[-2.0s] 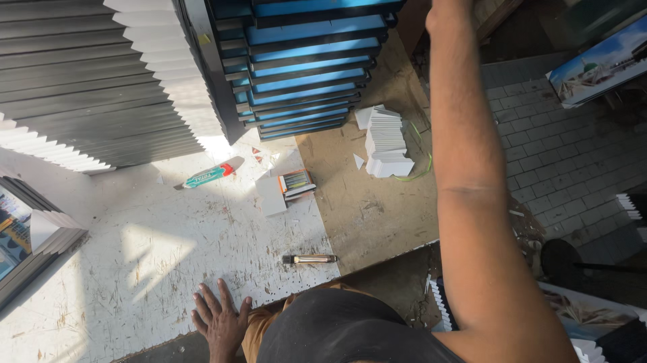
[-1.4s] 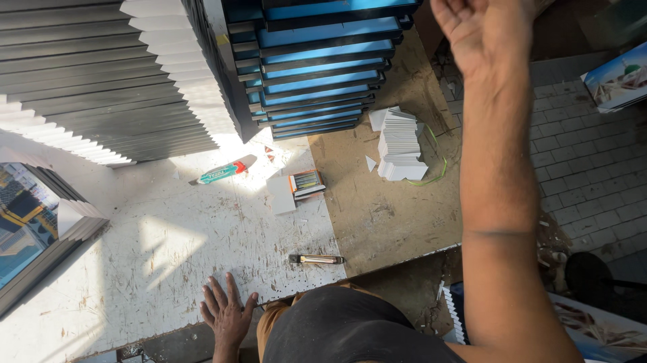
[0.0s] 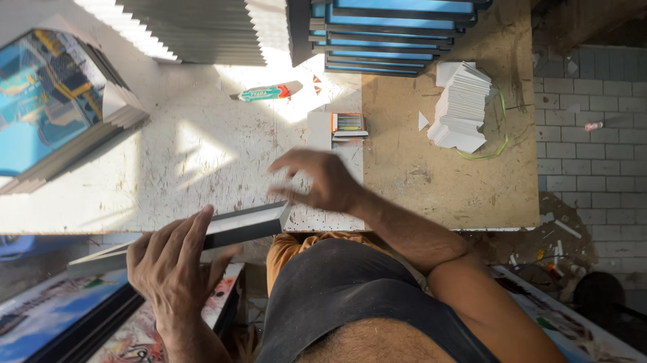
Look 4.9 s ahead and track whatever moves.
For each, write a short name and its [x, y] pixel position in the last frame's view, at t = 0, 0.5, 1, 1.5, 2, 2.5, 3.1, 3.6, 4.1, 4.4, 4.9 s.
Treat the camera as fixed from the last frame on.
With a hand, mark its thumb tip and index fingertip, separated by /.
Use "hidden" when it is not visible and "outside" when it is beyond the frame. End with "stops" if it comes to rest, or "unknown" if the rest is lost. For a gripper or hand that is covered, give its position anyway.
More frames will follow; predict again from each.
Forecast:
black-framed picture of a green-domed mosque: [187, 240] [164, 225] [174, 201] [211, 185] [236, 178] [235, 185] [217, 206] [239, 222] [213, 196] [222, 211] [234, 215]
metal stapler: [352, 204] [352, 204] [352, 204] [352, 204] [352, 204] [352, 204] [340, 200] [328, 196] [338, 196] [340, 198] [335, 204]
white cardboard corner protector: hidden [319, 126] [318, 128] [311, 156] [305, 168] [295, 169] [281, 198] [290, 216] [301, 193] [313, 204] [316, 202]
left hand: [239, 245]/[210, 209] [265, 220]/[262, 195] [271, 186]/[268, 170] [297, 185]/[280, 148] [298, 174]/[281, 151] [289, 178]/[283, 170] [281, 205]/[276, 179] [288, 228]/[282, 212] [308, 205]/[303, 198] [318, 208]/[311, 207] [326, 209]/[318, 213]
right hand: [277, 195]/[278, 171] [319, 147]/[325, 143] [320, 137]/[322, 145] [324, 174]/[329, 164] [311, 181]/[317, 170] [308, 183]/[314, 170] [274, 183]/[277, 199] [321, 200]/[331, 184] [332, 207]/[349, 195] [337, 208]/[354, 200] [339, 213]/[354, 203]

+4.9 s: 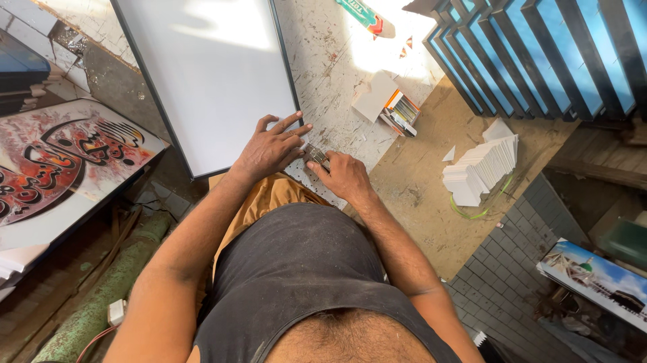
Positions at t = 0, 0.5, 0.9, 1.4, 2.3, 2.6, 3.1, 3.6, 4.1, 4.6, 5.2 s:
black-framed picture of a green-domed mosque: [207, 76] [212, 75] [211, 69] [223, 75] [210, 113] [206, 115] [207, 117] [229, 111] [256, 82] [219, 59] [218, 64]
metal stapler: [317, 157] [321, 158] [332, 169] [345, 178] [345, 178] [345, 178] [345, 178] [345, 178] [345, 178] [326, 154] [329, 148]
white cardboard corner protector: [298, 139] [301, 140] [304, 141] [344, 129] hidden hidden hidden hidden hidden [312, 8] [314, 13]
white cardboard corner protector: hidden hidden hidden [378, 93] [421, 136] [358, 137] [342, 124] [349, 173] [329, 97] [313, 122] hidden
left hand: [303, 154]/[293, 150] [306, 156]/[299, 149] [223, 162]/[224, 159] [191, 181]/[193, 170] [338, 172]/[329, 102] [343, 158]/[327, 99] [335, 157]/[332, 140] [338, 196]/[356, 143] [313, 111]/[316, 82] [311, 134]/[311, 126] [313, 148]/[304, 137]
right hand: [310, 166]/[328, 168] [313, 164]/[330, 169] [321, 171]/[344, 170] [372, 111]/[378, 106] [440, 162]/[461, 140] [388, 153]/[415, 134] [379, 156]/[405, 143] [365, 146]/[351, 156] [384, 114]/[381, 122] [321, 163]/[337, 164] [321, 157]/[334, 164]

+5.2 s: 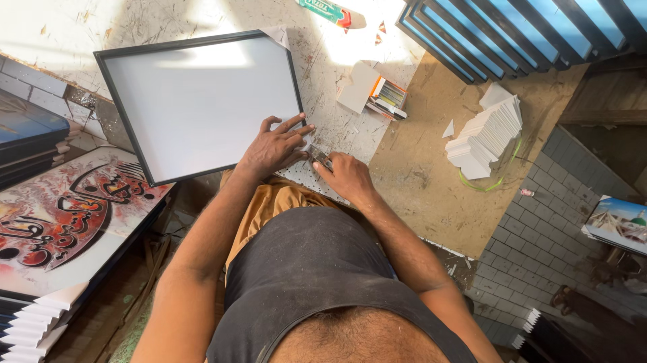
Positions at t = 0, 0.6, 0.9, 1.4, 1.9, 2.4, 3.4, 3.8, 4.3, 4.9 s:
black-framed picture of a green-domed mosque: [202, 106] [205, 108] [204, 109] [203, 105] [177, 159] [161, 112] [164, 111] [164, 106] [136, 71] [215, 76]
metal stapler: [320, 157] [320, 161] [318, 164] [341, 176] [341, 176] [341, 176] [341, 176] [341, 176] [341, 176] [339, 163]
white cardboard corner protector: [277, 36] [278, 40] [276, 42] [281, 44] hidden hidden hidden hidden hidden [130, 7]
white cardboard corner protector: hidden hidden hidden [296, 149] [336, 139] hidden hidden hidden hidden outside
white cardboard corner protector: hidden hidden hidden hidden [361, 98] [363, 107] [269, 127] [276, 164] [224, 87] [303, 137]
left hand: [308, 160]/[297, 151] [308, 163]/[298, 155] [298, 162]/[292, 144] [140, 166]/[142, 165] [146, 197]/[149, 180] [256, 135]/[236, 64] [257, 147]/[246, 125] [266, 185]/[274, 123] [211, 109]/[208, 80] [306, 152]/[300, 144]
right hand: [317, 167]/[332, 170] [313, 167]/[329, 169] [311, 171]/[327, 173] [332, 135]/[357, 129] [367, 111]/[360, 109] [378, 139]/[386, 119] [292, 156]/[311, 125] [281, 130]/[275, 156] [333, 138]/[353, 128] [333, 172]/[347, 174]

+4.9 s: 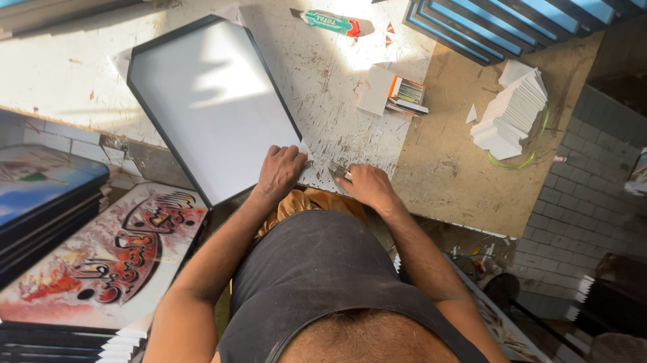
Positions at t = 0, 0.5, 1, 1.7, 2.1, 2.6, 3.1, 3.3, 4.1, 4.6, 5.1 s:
black-framed picture of a green-domed mosque: [210, 109] [221, 119] [223, 122] [219, 116] [225, 144] [232, 201] [210, 198] [205, 201] [189, 195] [244, 158] [253, 108]
metal stapler: [342, 171] [330, 170] [330, 173] [370, 188] [370, 188] [370, 188] [370, 188] [370, 188] hidden hidden [328, 169]
white cardboard corner protector: [121, 64] [133, 76] [135, 80] [133, 69] [115, 102] [95, 204] [88, 221] [84, 224] [73, 197] [148, 136] hidden
white cardboard corner protector: [231, 14] [244, 30] [239, 29] [241, 24] [245, 62] hidden hidden hidden hidden hidden hidden
white cardboard corner protector: [304, 150] hidden hidden [310, 160] [346, 141] [377, 187] hidden hidden hidden hidden [305, 53]
white cardboard corner protector: hidden hidden hidden hidden [379, 94] [394, 67] [326, 182] [312, 177] [301, 209] [293, 160] [313, 153]
left hand: [310, 164]/[302, 158] [317, 173]/[310, 168] [318, 172]/[311, 168] [216, 206]/[221, 205] [197, 232]/[200, 214] [270, 213]/[257, 190] [323, 202]/[285, 158] [318, 198]/[277, 176] [299, 234]/[275, 191] [275, 179]/[277, 148] [311, 163]/[307, 154]
right hand: [338, 179]/[354, 178] [328, 179]/[344, 177] [323, 176]/[342, 178] [357, 143]/[382, 142] [381, 107]/[382, 108] [432, 76]/[426, 73] [361, 181]/[377, 165] [358, 182]/[371, 165] [304, 180]/[317, 195] [363, 135]/[368, 148] [328, 184]/[346, 172]

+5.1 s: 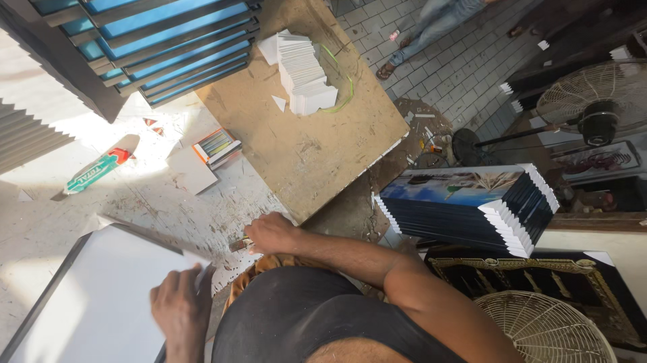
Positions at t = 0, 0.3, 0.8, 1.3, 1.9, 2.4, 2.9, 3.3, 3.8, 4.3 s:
black-framed picture of a green-domed mosque: [106, 302] [116, 291] [116, 294] [110, 298] [108, 303] [103, 303] [106, 298] [85, 309] [100, 337] outside
metal stapler: [241, 244] [243, 243] [237, 245] [232, 249] [231, 249] [228, 242] [228, 224] [229, 231] [236, 234] [236, 234]
white cardboard corner protector: [96, 222] [96, 220] [102, 218] [103, 216] [102, 219] [96, 218] [89, 213] [69, 224] [83, 230] [36, 334]
white cardboard corner protector: [199, 265] [211, 253] [221, 253] hidden hidden hidden hidden [186, 262] [197, 267] [138, 329]
left hand: [207, 273]/[195, 272] [218, 256]/[210, 256] [222, 258]/[214, 257] [219, 258]/[213, 258] [220, 258]/[213, 257] [217, 255]/[210, 250] [208, 257]/[206, 251] [187, 287]/[177, 283] [182, 320]/[173, 322] outside
right hand: [250, 256]/[253, 232] [249, 252]/[260, 236] [239, 254]/[250, 238] [236, 257]/[248, 239] [236, 258]/[246, 240] [233, 252]/[247, 235] [228, 241]/[245, 220] [241, 238]/[252, 219] [275, 206]/[262, 159] [156, 315]/[117, 278]

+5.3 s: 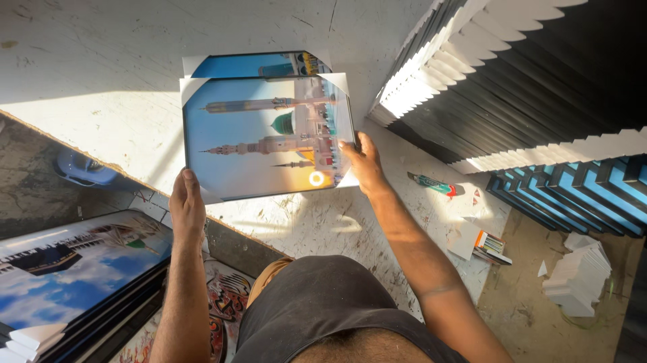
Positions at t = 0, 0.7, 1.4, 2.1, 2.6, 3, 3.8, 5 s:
black-framed picture of a green-domed mosque: [268, 136] [272, 108] [311, 113] stops
black-framed picture of the Kaaba and clock tower: hidden hidden hidden hidden hidden outside [534, 346] outside
white cardboard corner protector: [191, 89] [200, 60] hidden hidden hidden hidden hidden hidden
white cardboard corner protector: [207, 195] [210, 160] hidden hidden hidden hidden hidden hidden
white cardboard corner protector: [350, 177] [351, 145] [372, 148] hidden hidden hidden hidden hidden
white cardboard corner protector: [337, 82] [337, 52] hidden hidden hidden hidden hidden hidden
left hand: [187, 173]/[191, 166] [229, 175]/[201, 144] unknown
right hand: [342, 143]/[345, 135] [341, 159]/[356, 132] [387, 216]/[399, 199] outside outside outside outside [536, 261]/[533, 258]

